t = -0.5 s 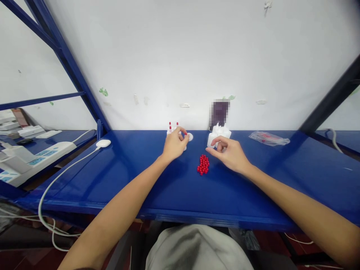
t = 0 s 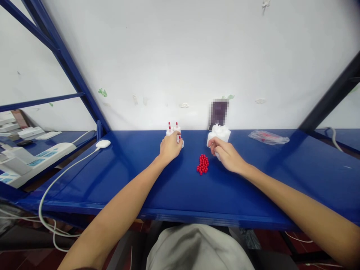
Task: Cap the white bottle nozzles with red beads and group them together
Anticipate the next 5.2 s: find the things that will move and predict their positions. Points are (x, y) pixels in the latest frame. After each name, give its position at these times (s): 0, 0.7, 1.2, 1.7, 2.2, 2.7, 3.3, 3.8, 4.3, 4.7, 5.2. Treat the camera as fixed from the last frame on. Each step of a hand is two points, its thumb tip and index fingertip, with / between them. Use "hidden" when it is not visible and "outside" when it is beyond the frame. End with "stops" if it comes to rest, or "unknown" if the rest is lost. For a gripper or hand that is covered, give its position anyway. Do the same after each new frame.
white bottle nozzle: hidden (216, 150) (213, 152) (215, 150) (216, 150) (196, 142) (178, 134) (178, 137) (181, 140) stops
white bottle nozzle: hidden hidden hidden hidden hidden hidden hidden hidden (224, 147) (226, 149) (220, 154)
red bead cap: hidden hidden hidden hidden hidden hidden (218, 171) (218, 171) (220, 169) (218, 154) hidden
left hand: (181, 140)/(181, 136) (199, 156)/(202, 156) (207, 150)/(208, 148) (208, 149)/(209, 148) (210, 148)/(212, 147) (211, 156)/(215, 155) (180, 132)/(180, 131) (180, 136)/(180, 132) (221, 170)/(219, 165) (217, 157)/(218, 155) (211, 154)/(215, 153)
right hand: (216, 148)/(211, 149) (214, 154)/(207, 145) (209, 155)/(206, 154) (210, 153)/(205, 151) (209, 152)/(208, 155) (211, 151)/(214, 160) (218, 145)/(212, 147) (218, 145)/(219, 155) (219, 139)/(219, 146) (222, 141)/(223, 152) (215, 151)/(217, 160)

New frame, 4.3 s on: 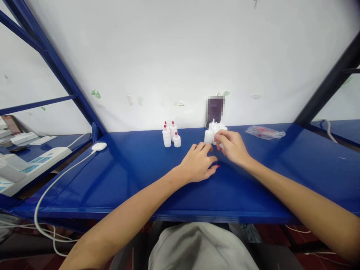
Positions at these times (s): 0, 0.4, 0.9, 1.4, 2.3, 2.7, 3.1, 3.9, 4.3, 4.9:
white bottle nozzle: (220, 144) (222, 146) (216, 151) (198, 143) (175, 132) (175, 134) stops
red bead cap: (218, 167) (215, 151) hidden hidden hidden hidden hidden hidden hidden hidden
left hand: (218, 167)/(216, 163) (214, 154)/(215, 152) (208, 151)/(212, 150) (210, 156)/(214, 154) (175, 130)/(176, 130) (175, 132)/(175, 131) (190, 143)/(194, 140) (199, 144)/(201, 143) (205, 148)/(209, 145) (204, 150)/(209, 146)
right hand: (215, 136)/(216, 143) (218, 138)/(219, 149) (211, 148)/(214, 158) (206, 150)/(209, 157) (216, 140)/(215, 144) (210, 141)/(208, 141) (205, 142)/(202, 146) (204, 144)/(207, 153) (205, 149)/(205, 153) (204, 146)/(203, 148)

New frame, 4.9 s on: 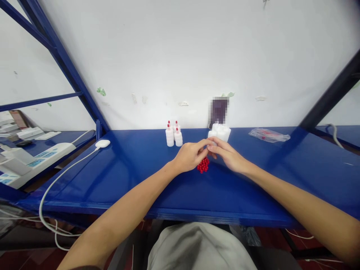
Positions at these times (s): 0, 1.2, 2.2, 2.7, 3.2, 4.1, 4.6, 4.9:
white bottle nozzle: hidden (219, 137) (213, 147) (213, 146) (214, 146) (186, 151) (174, 153) (172, 148)
left hand: (207, 151)/(213, 147) (177, 126)/(178, 127) (200, 155)/(204, 154) (202, 152)/(202, 152) (207, 145)/(208, 142) (209, 153)/(213, 151) (173, 151)/(172, 151) (169, 147)/(166, 150)
right hand: (208, 147)/(206, 149) (215, 144)/(212, 132) (210, 145)/(211, 142) (209, 147)/(206, 145) (209, 147)/(207, 149) (208, 148)/(207, 156) (206, 149)/(214, 150) (211, 149)/(210, 148)

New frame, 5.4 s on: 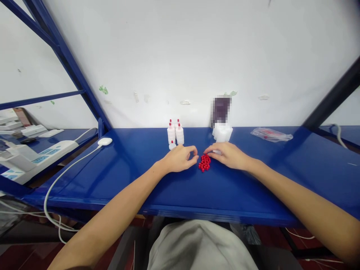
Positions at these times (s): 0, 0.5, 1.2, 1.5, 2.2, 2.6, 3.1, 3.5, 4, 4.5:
white bottle nozzle: hidden (216, 151) hidden hidden (170, 137) (172, 142) stops
left hand: (198, 157)/(195, 159) (201, 154)/(208, 148) (206, 158)/(207, 158) (207, 159)/(209, 158) (169, 139)/(169, 137) (173, 137)/(172, 135) (187, 148)/(189, 147) (201, 155)/(207, 145) (207, 157)/(206, 156) (208, 163)/(208, 161)
right hand: (211, 154)/(205, 154) (205, 150)/(204, 152) (205, 156)/(203, 158) (205, 155)/(205, 159) (211, 154)/(206, 152) (211, 156)/(206, 155) (211, 157)/(207, 156) (206, 149)/(206, 151) (207, 155)/(201, 152) (209, 161)/(198, 154)

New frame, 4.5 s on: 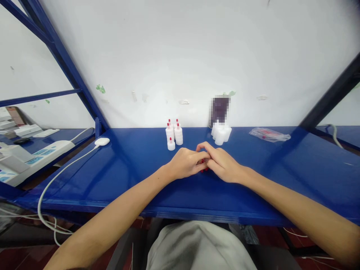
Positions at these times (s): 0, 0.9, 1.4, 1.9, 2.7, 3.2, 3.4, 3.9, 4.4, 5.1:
white bottle nozzle: hidden hidden hidden hidden (216, 159) (195, 147) (187, 143) (171, 134) (170, 137) (171, 137)
left hand: (207, 164)/(207, 162) (169, 132)/(166, 134) (172, 135)/(170, 135) (194, 156)/(194, 158) (208, 158)/(207, 154) (206, 160)/(206, 161) (207, 161)/(208, 161) (175, 131)/(171, 131) (172, 134)/(169, 135) (170, 134)/(168, 133)
right hand: (208, 162)/(197, 154) (210, 152)/(206, 152) (212, 162)/(209, 159) (212, 162)/(210, 161) (208, 153)/(203, 146) (208, 158)/(199, 149) (209, 157)/(199, 147) (214, 140)/(216, 136) (237, 123)/(237, 113) (221, 126)/(222, 118)

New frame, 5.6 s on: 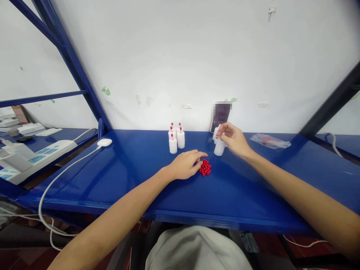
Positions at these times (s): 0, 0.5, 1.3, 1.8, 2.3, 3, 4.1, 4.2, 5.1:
white bottle nozzle: (220, 146) (218, 148) (214, 151) (212, 154) (212, 154) (212, 157) (173, 134) (173, 134) (176, 140)
left hand: (201, 162)/(208, 157) (201, 160)/(207, 160) (203, 152)/(206, 149) (206, 155)/(207, 152) (204, 155)/(207, 151) (205, 158)/(208, 156) (173, 132)/(171, 133) (173, 133)/(171, 134) (181, 143)/(183, 139)
right hand: (220, 137)/(221, 131) (219, 141)/(214, 141) (208, 153)/(207, 150) (207, 155)/(206, 155) (206, 156)/(207, 157) (202, 155)/(211, 163) (217, 147)/(216, 150) (215, 147)/(215, 151) (213, 146)/(211, 152)

